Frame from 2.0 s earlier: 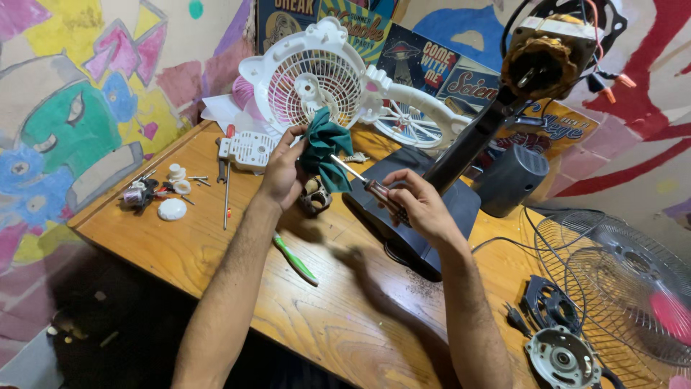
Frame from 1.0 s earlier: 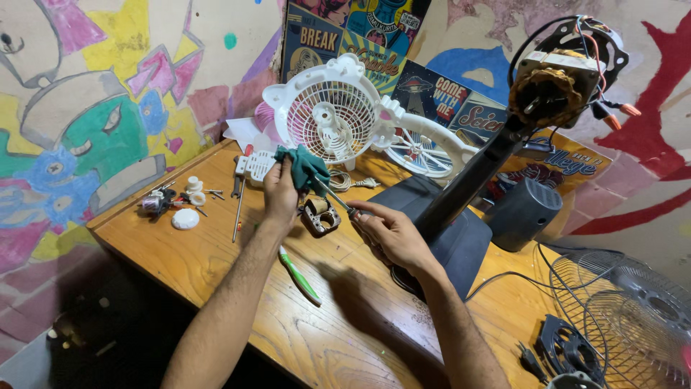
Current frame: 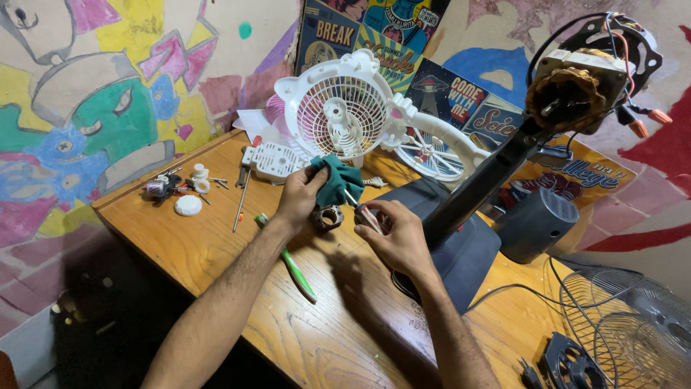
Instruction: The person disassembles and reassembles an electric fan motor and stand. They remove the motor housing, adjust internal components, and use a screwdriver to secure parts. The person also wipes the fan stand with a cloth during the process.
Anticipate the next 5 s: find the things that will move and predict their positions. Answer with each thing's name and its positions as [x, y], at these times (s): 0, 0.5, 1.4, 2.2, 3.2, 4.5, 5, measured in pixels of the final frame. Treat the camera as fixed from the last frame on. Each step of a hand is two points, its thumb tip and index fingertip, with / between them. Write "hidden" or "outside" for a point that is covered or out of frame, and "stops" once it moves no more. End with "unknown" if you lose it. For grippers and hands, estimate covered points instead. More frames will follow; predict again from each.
teal cloth: [338, 180] [358, 199] [328, 168] [321, 205] [326, 241] stops
screwdriver with stars-and-stripes handle: [364, 213] [365, 220] [371, 213] [384, 225] [549, 247] [593, 225] [596, 220]
left hand: [326, 167]/[336, 172] [349, 201]/[359, 194] [331, 182]/[325, 174] [330, 200]/[318, 204] [475, 242]/[467, 229] [569, 214]/[574, 213] [568, 208]/[573, 209]
right hand: [357, 230]/[364, 208] [361, 217]/[358, 220] [369, 227]/[375, 208] [387, 241]/[387, 224] [547, 267]/[562, 240] [606, 247]/[622, 225] [607, 238]/[630, 219]

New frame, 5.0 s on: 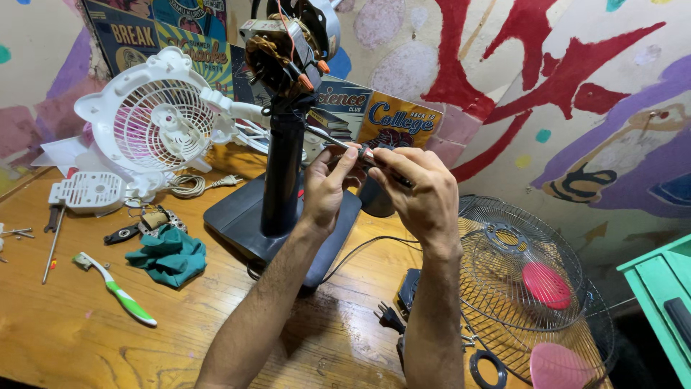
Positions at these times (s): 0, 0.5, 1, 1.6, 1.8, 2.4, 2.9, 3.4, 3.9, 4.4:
left hand: [352, 152]/[359, 152] [348, 150]/[352, 155] [360, 155]/[368, 144] [369, 155]/[368, 146] [371, 154]/[372, 143] [373, 160]/[375, 152] [374, 165]/[380, 135] [377, 159]/[375, 155] [377, 168]/[385, 142] [376, 160]/[378, 161]
right hand: [371, 171]/[380, 148] [388, 190]/[403, 154] [405, 166]/[411, 157] [396, 177]/[420, 155] [400, 173]/[420, 162] [391, 180]/[416, 157] [410, 166]/[414, 180] [396, 180]/[420, 160] [414, 163]/[414, 182] [393, 187]/[417, 160]

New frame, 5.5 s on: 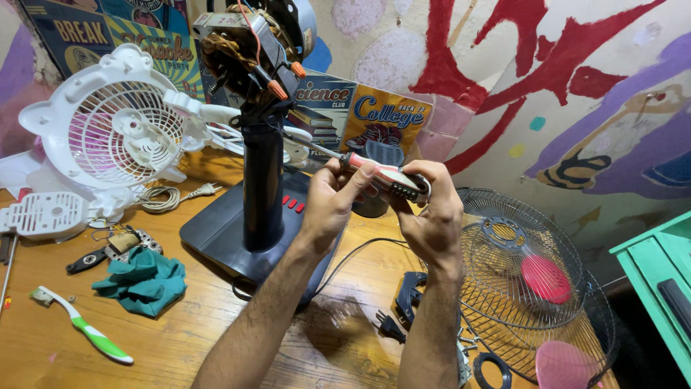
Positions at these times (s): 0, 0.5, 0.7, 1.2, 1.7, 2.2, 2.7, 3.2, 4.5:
left hand: [370, 170]/[370, 168] [362, 173]/[373, 147] [361, 169]/[370, 160] [359, 176]/[364, 145] [353, 166]/[363, 167] [355, 173]/[362, 146] [360, 175]/[363, 154] [356, 165]/[358, 161] [348, 165]/[361, 148]
right hand: [385, 191]/[410, 167] [398, 179]/[409, 185] [381, 197]/[415, 166] [381, 189]/[414, 166] [402, 179]/[407, 180] [378, 191]/[405, 171] [378, 194]/[410, 169] [380, 186]/[398, 183] [393, 176]/[398, 185]

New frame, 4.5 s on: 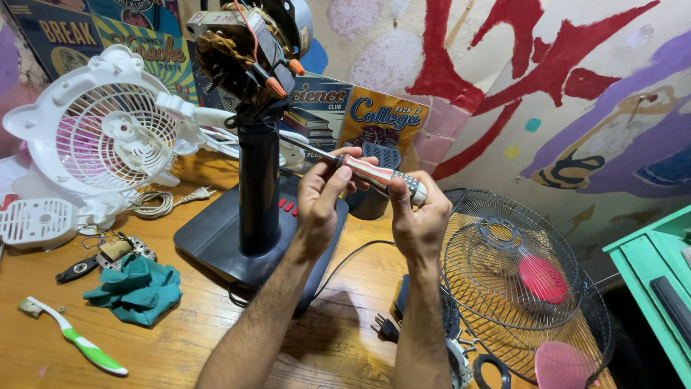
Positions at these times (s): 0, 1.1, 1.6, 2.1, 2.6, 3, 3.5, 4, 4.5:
right hand: [392, 179]/[396, 188] [374, 192]/[397, 167] [387, 185]/[391, 199] [370, 197]/[401, 171] [393, 178]/[400, 198] [372, 200]/[402, 167] [385, 188]/[399, 183] [377, 193]/[403, 168] [394, 183]/[397, 202]

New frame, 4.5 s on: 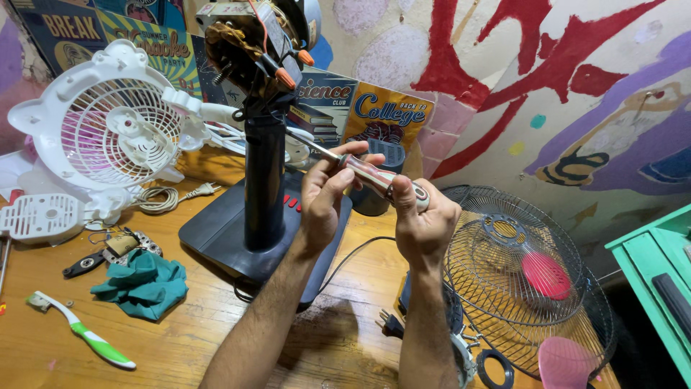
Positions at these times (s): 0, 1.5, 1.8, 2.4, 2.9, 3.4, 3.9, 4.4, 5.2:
left hand: [346, 172]/[360, 145] [278, 146]/[248, 116] [275, 144]/[243, 114] [276, 146]/[236, 115] [274, 144]/[236, 122] stops
right hand: [399, 179]/[401, 199] [376, 193]/[398, 169] [382, 183]/[394, 177] [379, 190]/[411, 168] [376, 204]/[418, 170] [393, 178]/[416, 162] [399, 172]/[409, 164] [388, 189]/[418, 167] [400, 174]/[412, 164]

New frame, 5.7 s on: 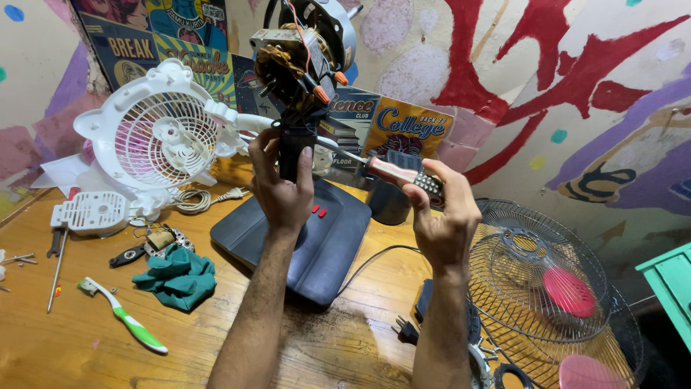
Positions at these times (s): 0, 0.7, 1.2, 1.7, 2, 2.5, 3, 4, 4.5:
right hand: [402, 182]/[429, 161] [399, 194]/[422, 174] [398, 189]/[430, 169] [395, 191]/[428, 171] [411, 176]/[423, 162] [401, 193]/[420, 167] [400, 193]/[436, 174] [401, 192]/[427, 174] [390, 196]/[428, 177]

